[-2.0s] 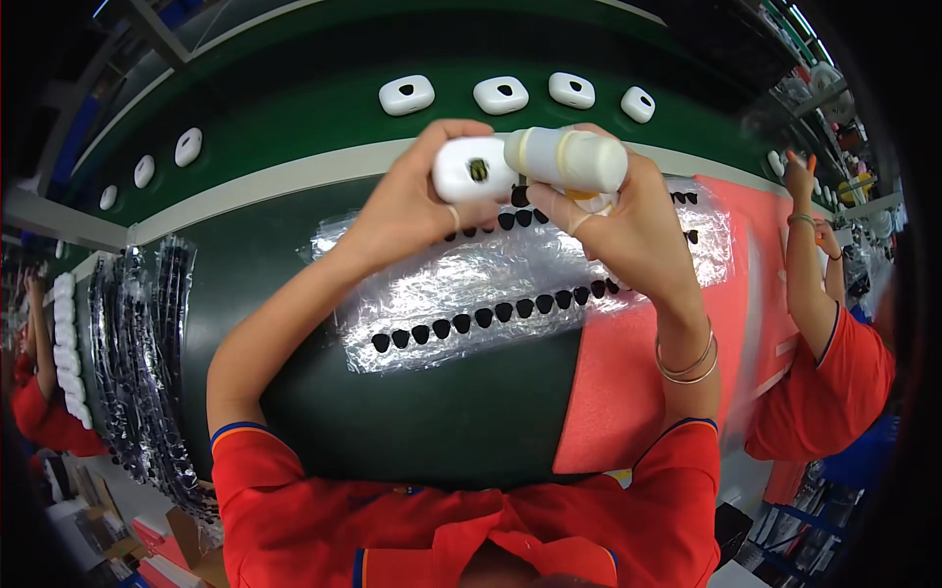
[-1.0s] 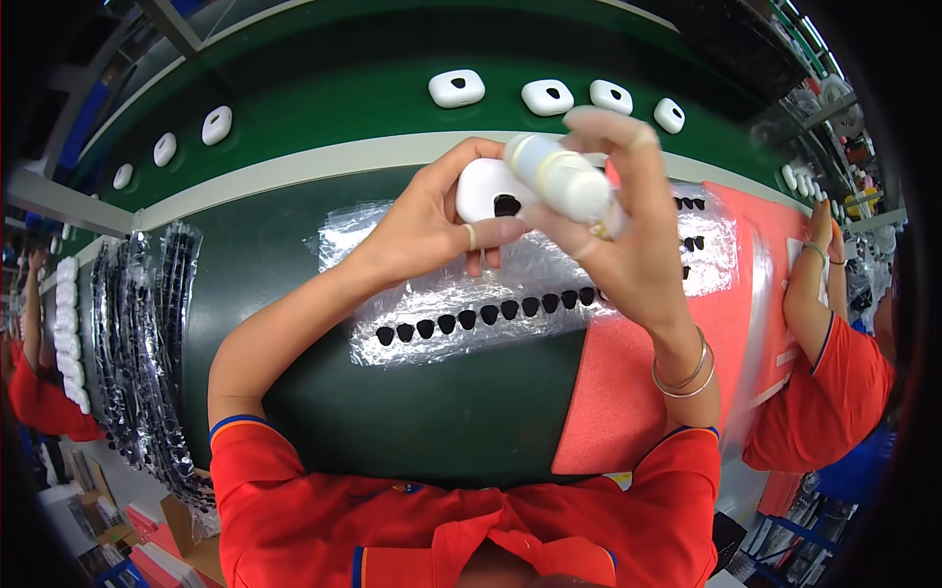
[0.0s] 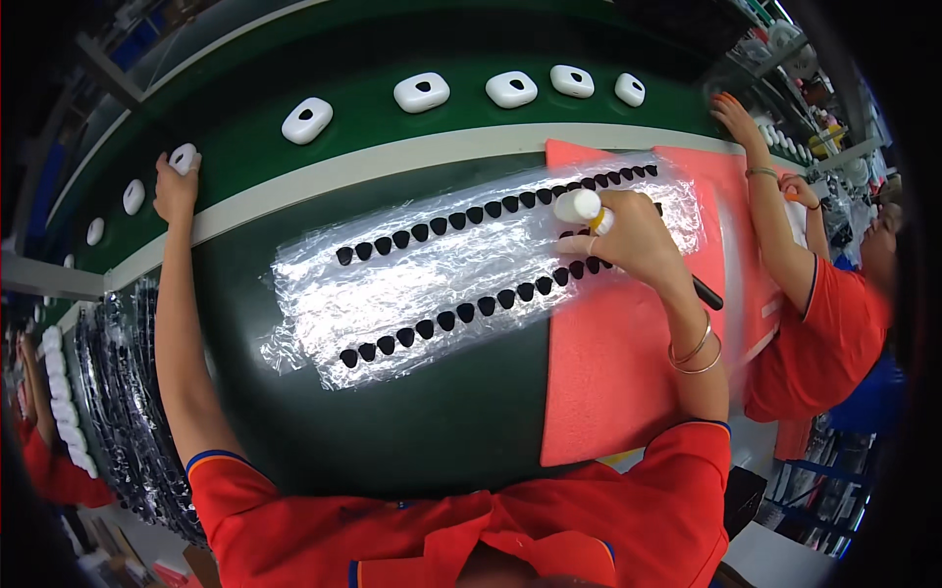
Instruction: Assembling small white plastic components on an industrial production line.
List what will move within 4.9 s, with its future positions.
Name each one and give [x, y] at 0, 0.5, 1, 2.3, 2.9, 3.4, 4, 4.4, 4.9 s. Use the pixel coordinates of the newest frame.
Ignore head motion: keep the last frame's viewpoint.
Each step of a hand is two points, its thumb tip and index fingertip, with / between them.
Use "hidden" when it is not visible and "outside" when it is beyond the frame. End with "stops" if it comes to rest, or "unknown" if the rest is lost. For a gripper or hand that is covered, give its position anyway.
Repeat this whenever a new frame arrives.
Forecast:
white-headed mallet with black handle: [592, 215] [554, 156] [503, 186] [613, 211] [591, 211] [505, 155] [483, 189] [504, 169] [603, 200]
white plastic case: [183, 159] [376, 144] [427, 216] [432, 90] stops
white plastic case: [134, 196] [134, 196] [134, 196] [174, 160] [281, 141] [423, 202] [413, 206] [391, 171] [247, 140]
left hand: [198, 154]/[159, 154] [402, 174]/[391, 105] [467, 246]/[460, 172] [186, 153]/[155, 154] [321, 150]/[308, 107] [458, 239]/[444, 166] [452, 235]/[441, 176] [419, 187]/[403, 143] [259, 128]/[236, 108]
right hand: [564, 246]/[588, 220] [519, 193]/[525, 160] [480, 218]/[473, 182] [589, 238]/[610, 207] [586, 239]/[591, 215] [475, 188]/[473, 163] [464, 220]/[464, 147] [474, 213]/[475, 150] [594, 227]/[606, 215]

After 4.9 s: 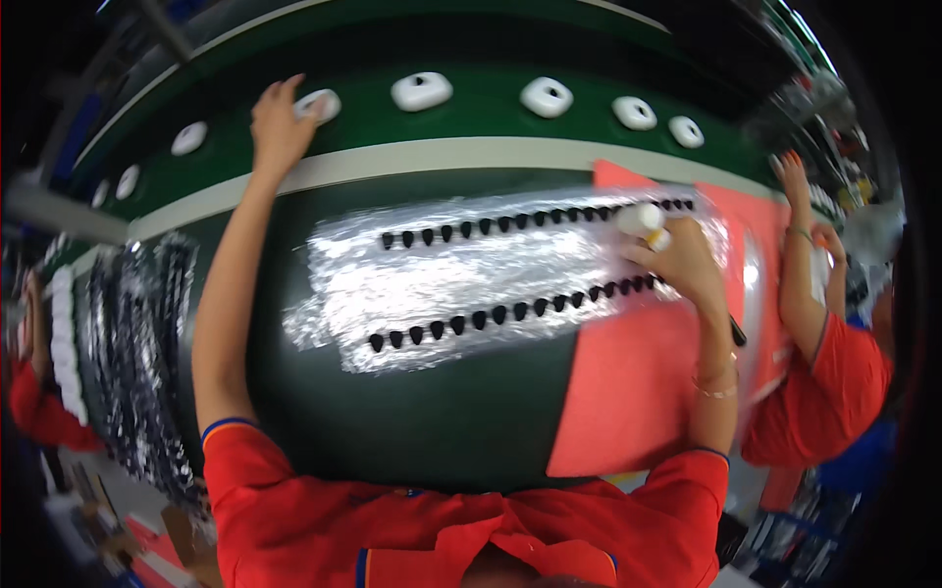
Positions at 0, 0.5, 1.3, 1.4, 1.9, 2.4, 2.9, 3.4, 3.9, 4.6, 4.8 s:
white-headed mallet with black handle: [648, 228] [612, 192] [532, 181] [529, 196] [531, 196] [570, 178] [668, 169] [665, 166] [678, 165] [540, 198] [550, 204]
white plastic case: [316, 106] [440, 101] stops
white plastic case: [188, 138] [194, 134] [466, 210] [469, 214] [440, 195] [321, 108] [335, 114] stops
clear plastic sheet with rows of black caps: [508, 270] [508, 270] [508, 270] [508, 270] [508, 270] [508, 270] [508, 270] [516, 268] [493, 257] [418, 248] [404, 253]
left hand: [318, 100]/[297, 76] [229, 122]/[184, 124] [500, 243]/[496, 172] [500, 247]/[499, 180] [494, 231]/[488, 175] [345, 111]/[320, 97] [469, 250]/[478, 190] [470, 230]/[454, 198] [440, 228]/[430, 181] [447, 272]/[453, 223] [401, 207]/[396, 168]
right hand: [635, 253]/[648, 242] [599, 215]/[598, 194] [514, 205]/[513, 174] [510, 221]/[511, 189] [497, 234]/[499, 173] [537, 203]/[545, 138] [649, 178]/[658, 154] [647, 165]/[660, 152] [655, 165]/[665, 148] [540, 230]/[547, 211] [551, 225]/[541, 209]

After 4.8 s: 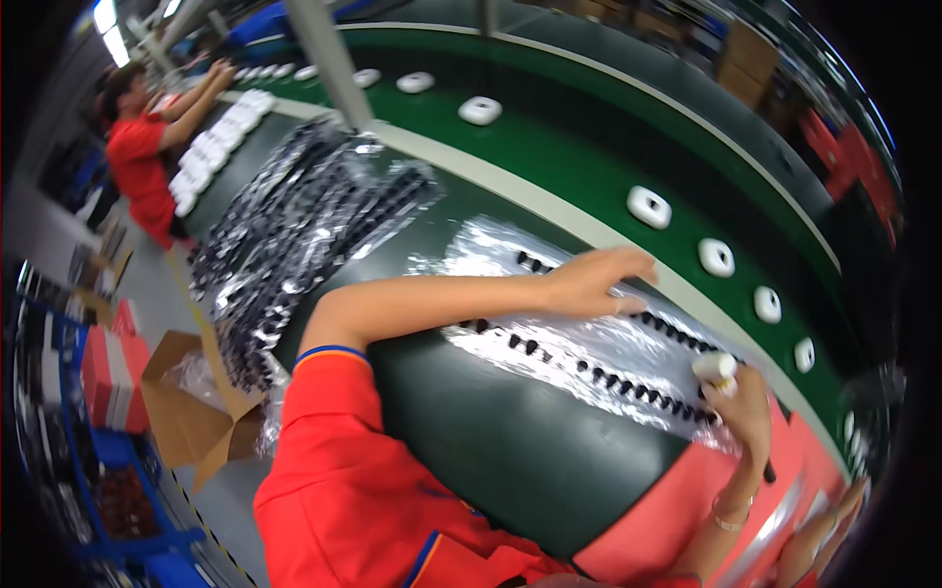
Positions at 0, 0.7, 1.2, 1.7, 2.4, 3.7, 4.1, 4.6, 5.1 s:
white-headed mallet with black handle: [718, 375] [766, 327] [780, 347] [738, 342] [714, 323] [835, 350] [828, 342] [830, 380] [819, 332]
white plastic case: [478, 110] [548, 122] [707, 304] [688, 324] [666, 297] [720, 249] stops
clear plastic sheet with rows of black caps: [596, 335] [617, 337] stops
left hand: [639, 307]/[650, 276] [561, 141]/[550, 111] [698, 340]/[721, 281] [687, 361]/[714, 306] [689, 340]/[700, 294] unknown
right hand: [710, 390]/[709, 375] [737, 334]/[754, 311] [746, 339]/[766, 304] [707, 343]/[730, 309] [700, 342]/[718, 299] [826, 356]/[832, 308] [818, 345]/[827, 303] [807, 409]/[819, 365] [818, 331]/[825, 296]

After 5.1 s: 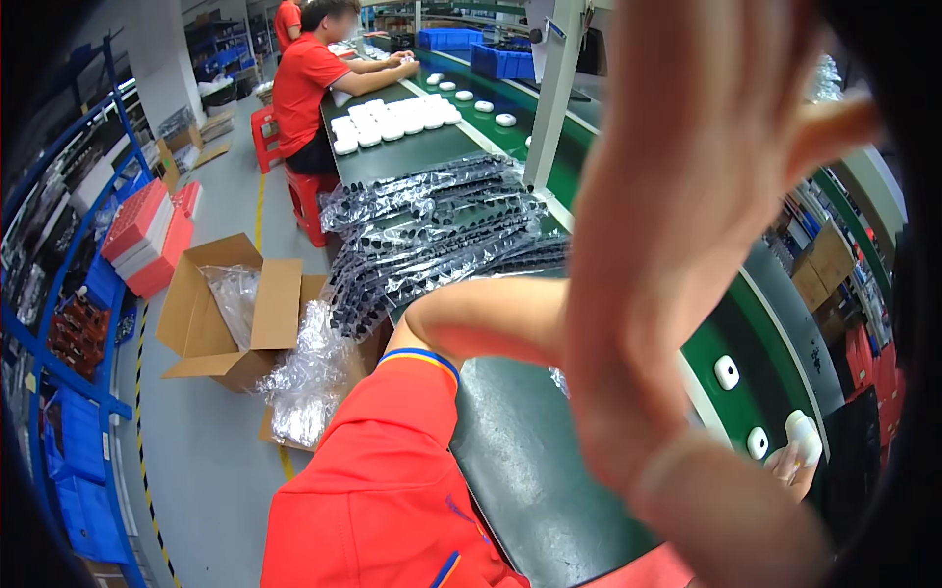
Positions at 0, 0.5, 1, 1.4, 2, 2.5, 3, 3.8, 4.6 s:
white-headed mallet with black handle: [801, 441] [799, 441] [802, 439] [812, 449] [826, 474] [816, 457] [772, 457] [703, 475] [731, 441]
white plastic case: [602, 197] [602, 197] [602, 197] [602, 197] [602, 197] [602, 197] [667, 279] [723, 358] [714, 427]
left hand: outside [261, 582]/outside unknown
right hand: [801, 436]/[810, 420] [793, 440]/[804, 420] [797, 440]/[806, 422] [811, 451]/[821, 427] [825, 488]/[839, 449] [816, 452]/[825, 429] [764, 455]/[772, 453] [700, 495]/[710, 489] [724, 441]/[735, 432]

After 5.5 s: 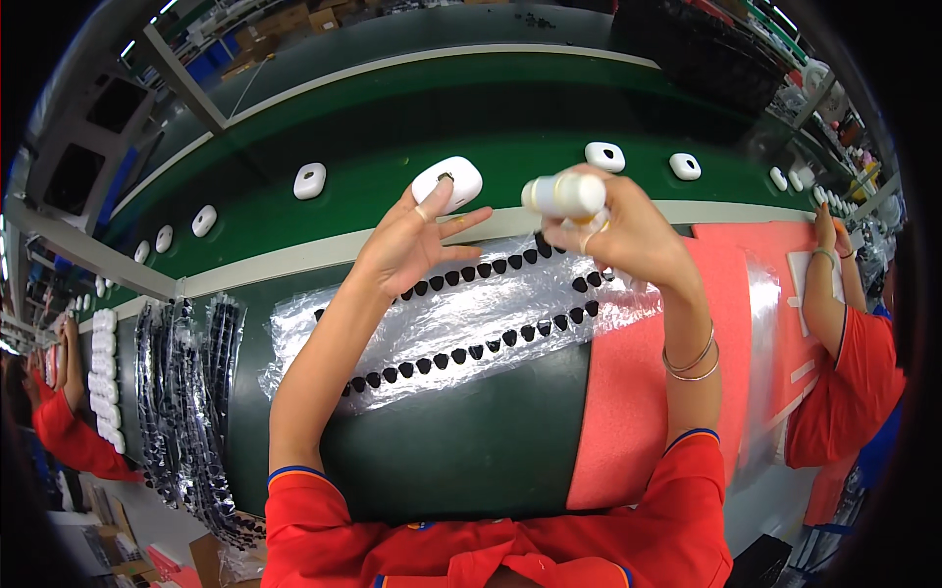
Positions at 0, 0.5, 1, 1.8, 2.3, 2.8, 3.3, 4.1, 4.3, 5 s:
white-headed mallet with black handle: [571, 203] [509, 340] [478, 365] [521, 367] stops
white plastic case: [447, 185] [409, 160] [375, 162] [387, 164] [390, 161] [394, 176] [442, 192] [487, 190] [503, 180] [564, 152]
left hand: [445, 174]/[457, 173] [356, 147]/[438, 149] [329, 152]/[403, 152] [338, 154]/[412, 157] [335, 164]/[421, 148] [335, 180]/[442, 168] [380, 176]/[484, 194] [402, 183]/[510, 219] [388, 181]/[485, 204] [319, 163]/[416, 149]
right hand: [549, 233]/[550, 201] [521, 352]/[503, 330] [504, 376]/[487, 352] [659, 251]/[663, 238] [752, 254]/[744, 246] [751, 252]/[749, 244] [682, 192]/[675, 177] [520, 188]/[517, 171] [541, 174]/[530, 162] [589, 144]/[583, 148]

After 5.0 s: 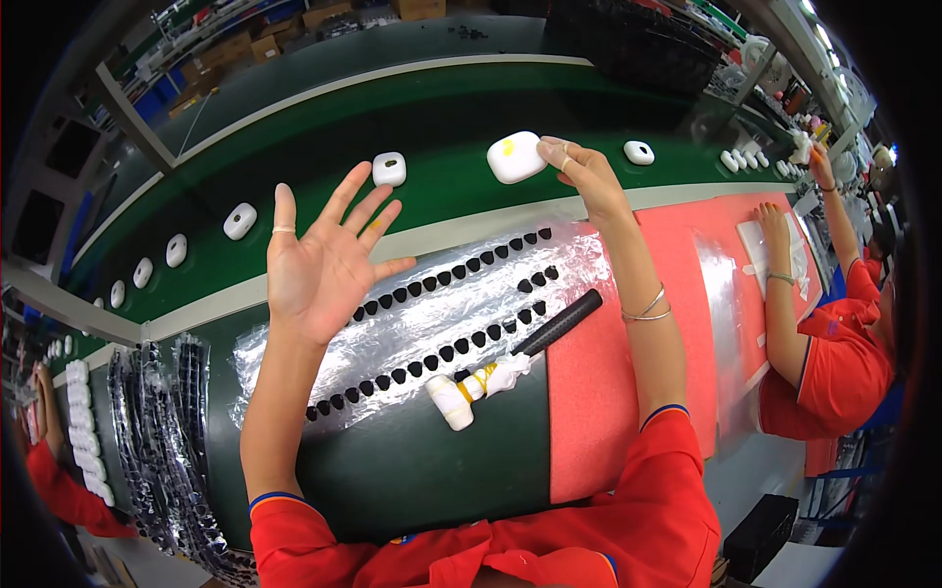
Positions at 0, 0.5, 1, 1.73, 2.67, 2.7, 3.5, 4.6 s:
white plastic case: [518, 157] [576, 173] [608, 171] stops
crumpled white cloth with yellow stains: hidden [733, 208] [710, 239] [664, 179] [435, 242] [434, 242] [455, 255] [496, 196]
left hand: [276, 189]/[371, 166] [273, 182]/[360, 162] [276, 175]/[363, 156] [295, 180]/[394, 161] [283, 221]/[397, 157] [277, 219]/[395, 156] [337, 248]/[399, 170] unknown
right hand: [543, 148]/[536, 152] [584, 158]/[593, 151] [738, 238]/[736, 214] [683, 195]/[687, 178] [456, 268]/[452, 246] [456, 268]/[451, 246] [455, 261]/[454, 248] [499, 202]/[500, 186]

